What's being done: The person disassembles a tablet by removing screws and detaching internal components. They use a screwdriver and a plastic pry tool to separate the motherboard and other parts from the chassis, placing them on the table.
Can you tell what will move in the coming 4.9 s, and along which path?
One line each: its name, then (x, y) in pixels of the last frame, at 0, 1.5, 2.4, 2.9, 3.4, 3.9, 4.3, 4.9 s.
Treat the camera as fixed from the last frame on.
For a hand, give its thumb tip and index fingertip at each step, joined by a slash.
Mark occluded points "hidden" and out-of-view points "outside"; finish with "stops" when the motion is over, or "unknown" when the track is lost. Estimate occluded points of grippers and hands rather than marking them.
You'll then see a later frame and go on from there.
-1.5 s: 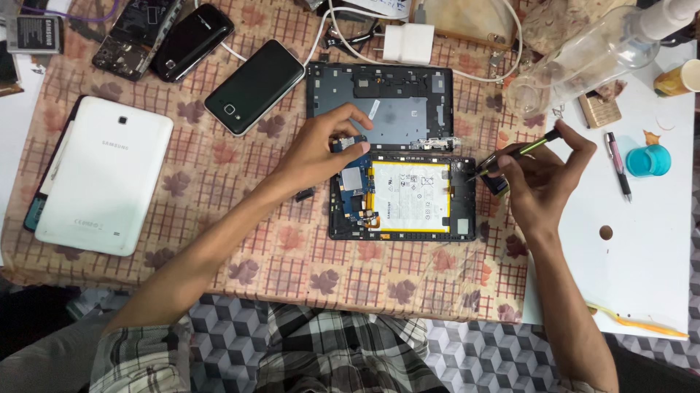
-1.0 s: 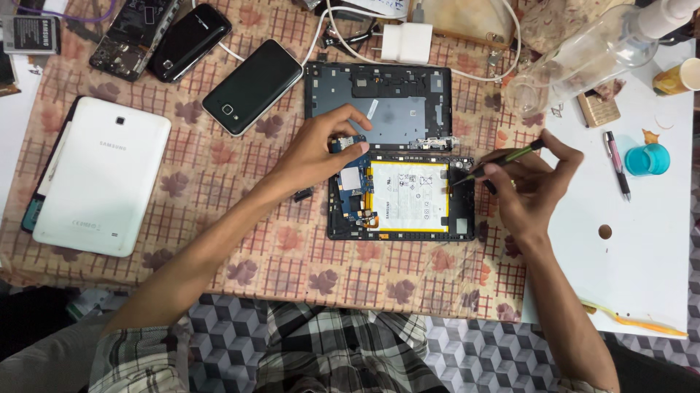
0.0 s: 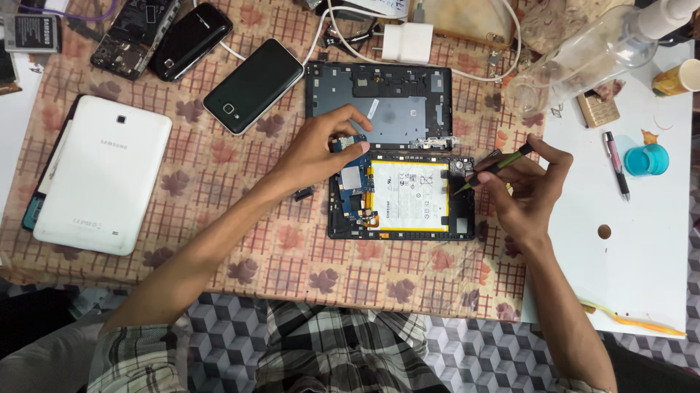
green and black screwdriver: (495, 168) (479, 193) (478, 194) (490, 197) (496, 196) (491, 194) (500, 182) (504, 176)
right hand: (485, 174)/(531, 148) (472, 197)/(501, 159) (472, 203)/(497, 164) (487, 202)/(510, 164) (493, 206)/(511, 166) (488, 202)/(508, 163) (493, 192)/(520, 153) (495, 188)/(529, 154)

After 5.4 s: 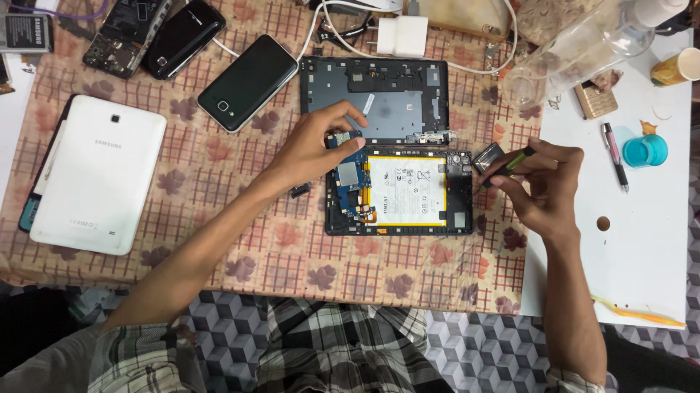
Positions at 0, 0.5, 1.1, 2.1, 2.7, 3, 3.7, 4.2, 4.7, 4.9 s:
green and black screwdriver: (504, 170) (506, 165) (515, 163) (497, 172) (493, 172) (492, 173) (492, 173) (491, 172) (490, 173) (485, 174)
blue tablet motherboard: (350, 177) (350, 177) (349, 177) (300, 148) (306, 156) (306, 156) (308, 155) (311, 150) (314, 158) (313, 161)
left hand: (363, 146)/(364, 127) (363, 145)/(363, 128) (363, 144)/(364, 124) (336, 98)/(339, 113) (342, 108)/(354, 125) (342, 106)/(358, 128) (342, 106)/(359, 128) (335, 101)/(357, 128) (336, 100)/(353, 124) (344, 109)/(351, 132)
right hand: (496, 178)/(534, 146) (498, 173)/(540, 144) (498, 174)/(553, 146) (488, 175)/(533, 141) (483, 178)/(526, 142) (483, 179)/(525, 143) (483, 177)/(523, 143) (482, 179)/(522, 139) (481, 178)/(519, 135) (477, 181)/(515, 140)

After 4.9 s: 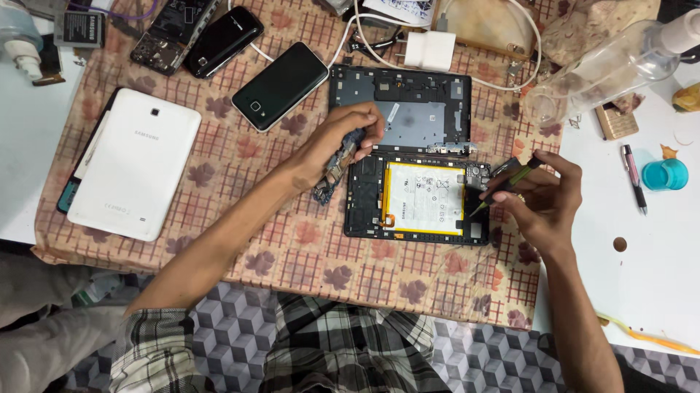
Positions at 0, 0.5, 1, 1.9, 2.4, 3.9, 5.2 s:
green and black screwdriver: (505, 187) (506, 179) (506, 181) (508, 176) (515, 174) (477, 198) (477, 198)
blue tablet motherboard: (338, 164) (345, 176) (341, 174) (408, 292) (387, 218) (389, 217) (384, 192)
left hand: (372, 116)/(376, 138) (379, 128)/(386, 152) (385, 148)/(383, 153) (450, 263)/(478, 303) (380, 191)/(448, 210) (418, 164)/(447, 182) (368, 130)/(386, 148)
right hand: (496, 193)/(537, 155) (499, 184)/(546, 144) (498, 189)/(540, 145) (502, 187)/(521, 143) (504, 187)/(541, 135) (400, 221)/(402, 199) (391, 227)/(400, 199)

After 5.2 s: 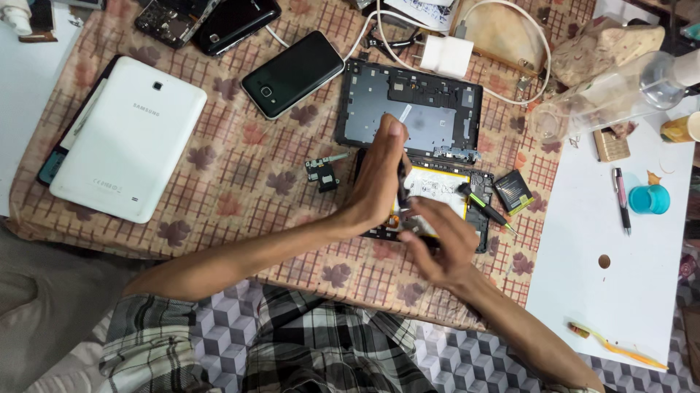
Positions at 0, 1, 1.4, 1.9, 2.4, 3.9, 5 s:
green and black screwdriver: (487, 209) (487, 209) (487, 209) (485, 203) (504, 181) (491, 185) (488, 179)
blue tablet motherboard: (401, 194) (425, 177) (424, 178) (419, 176) (415, 181) (419, 180) (421, 178)
left hand: (396, 130)/(405, 150) (424, 170)/(423, 162) (420, 173)/(424, 160) (417, 168)/(411, 153) (416, 162)/(419, 156) (409, 193)/(427, 162) (411, 190)/(428, 155)
right hand: (402, 229)/(413, 202) (492, 172)/(498, 156) (486, 173)/(488, 166) (479, 206)/(490, 200) (506, 175)/(516, 164) (467, 197)/(464, 191) (464, 190)/(462, 183)

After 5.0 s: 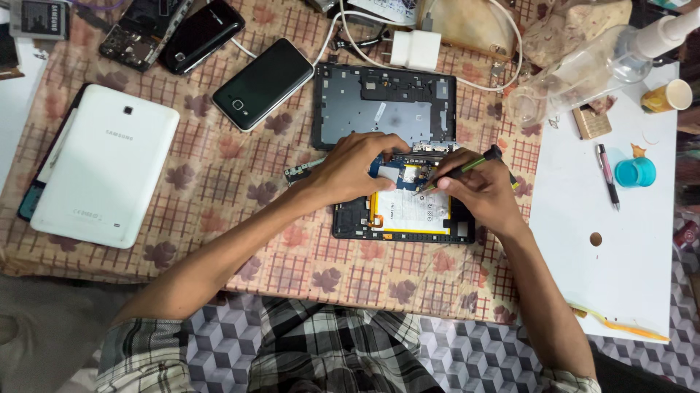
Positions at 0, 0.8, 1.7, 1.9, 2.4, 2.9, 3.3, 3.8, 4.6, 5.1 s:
green and black screwdriver: (460, 170) (480, 163) (439, 187) (448, 180) (475, 186) (445, 189) (448, 186) (441, 186) (513, 180) (693, 169)
blue tablet motherboard: (399, 175) (398, 176) (398, 175) (399, 173) (403, 172) (399, 172) (397, 172) (396, 172) (403, 157) (399, 154)
left hand: (391, 188)/(404, 151) (386, 188)/(403, 151) (374, 189)/(412, 143) (376, 184)/(410, 141) (386, 178)/(404, 143) (386, 175)/(403, 141) (387, 173)/(402, 142) (388, 173)/(404, 142) (384, 167)/(398, 139) (379, 164)/(398, 138)
right hand: (442, 182)/(441, 176) (465, 169)/(458, 174) (435, 191)/(431, 183) (442, 179)/(440, 173) (447, 187)/(446, 178) (424, 187)/(423, 172) (426, 185)/(424, 171) (423, 188)/(420, 172) (489, 178)/(486, 167) outside

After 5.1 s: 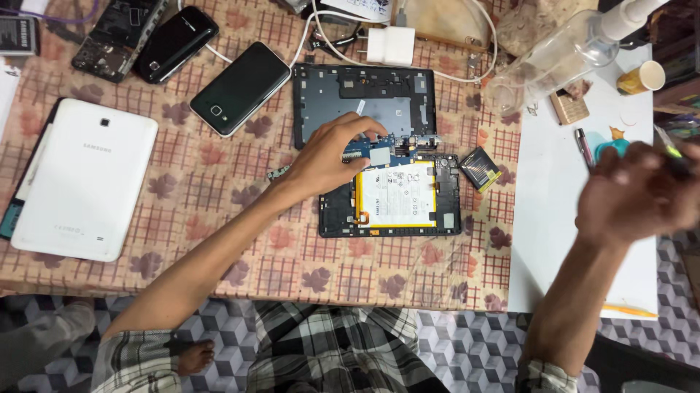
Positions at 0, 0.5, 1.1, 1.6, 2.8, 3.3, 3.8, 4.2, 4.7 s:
green and black screwdriver: (672, 153) (450, 181) (475, 173) (465, 168) (677, 140) (630, 155) (590, 167) (585, 227) (580, 295)
blue tablet motherboard: (385, 153) (395, 168) (413, 151) (404, 159) (398, 172) stops
left hand: (366, 163)/(382, 137) (395, 175)/(414, 147) (98, 4)/(203, 2) (338, 86)/(344, 99) (382, 190)/(392, 154) stops
right hand: outside/(681, 172) (417, 189)/(421, 163) (444, 163)/(442, 152) (437, 169)/(433, 155) outside/(663, 155) outside/(689, 141) (576, 146)/(581, 135) (536, 195)/(540, 182) (558, 284)/(557, 270)

